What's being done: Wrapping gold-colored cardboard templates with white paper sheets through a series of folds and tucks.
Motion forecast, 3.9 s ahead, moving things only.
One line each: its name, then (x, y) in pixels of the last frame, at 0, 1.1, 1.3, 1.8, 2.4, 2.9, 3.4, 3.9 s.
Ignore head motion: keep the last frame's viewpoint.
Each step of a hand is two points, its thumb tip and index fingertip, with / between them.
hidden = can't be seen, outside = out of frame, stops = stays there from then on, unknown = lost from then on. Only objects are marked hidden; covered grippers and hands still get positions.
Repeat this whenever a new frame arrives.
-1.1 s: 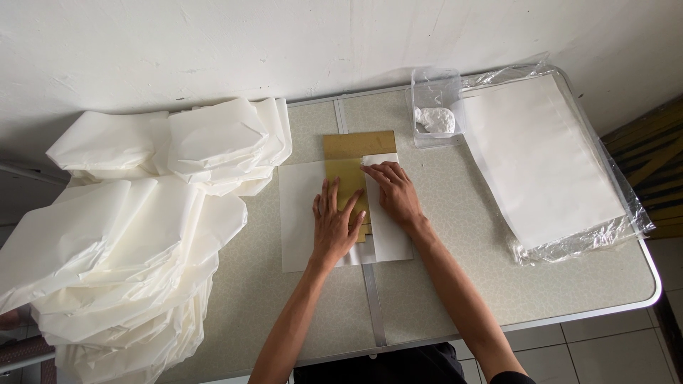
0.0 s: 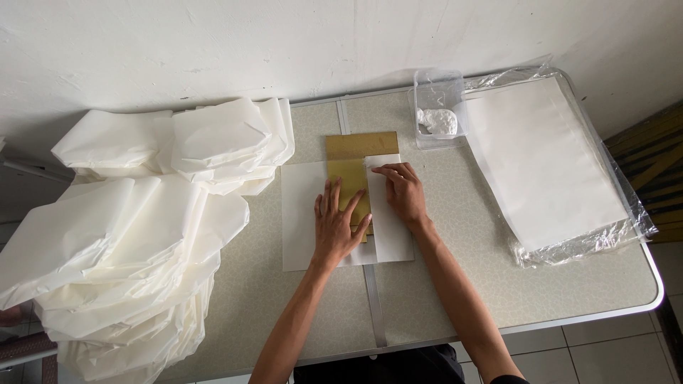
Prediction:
left hand: (371, 215)/(364, 192) (374, 245)/(364, 200) (375, 244)/(365, 202) (372, 237)/(361, 200) (371, 234)/(360, 199) stops
right hand: (390, 176)/(375, 170) (417, 135)/(430, 119) (420, 142)/(427, 127) (394, 161)/(387, 149) (375, 179)/(364, 172) (380, 178)/(361, 167) (384, 179)/(360, 177) (387, 181)/(365, 167)

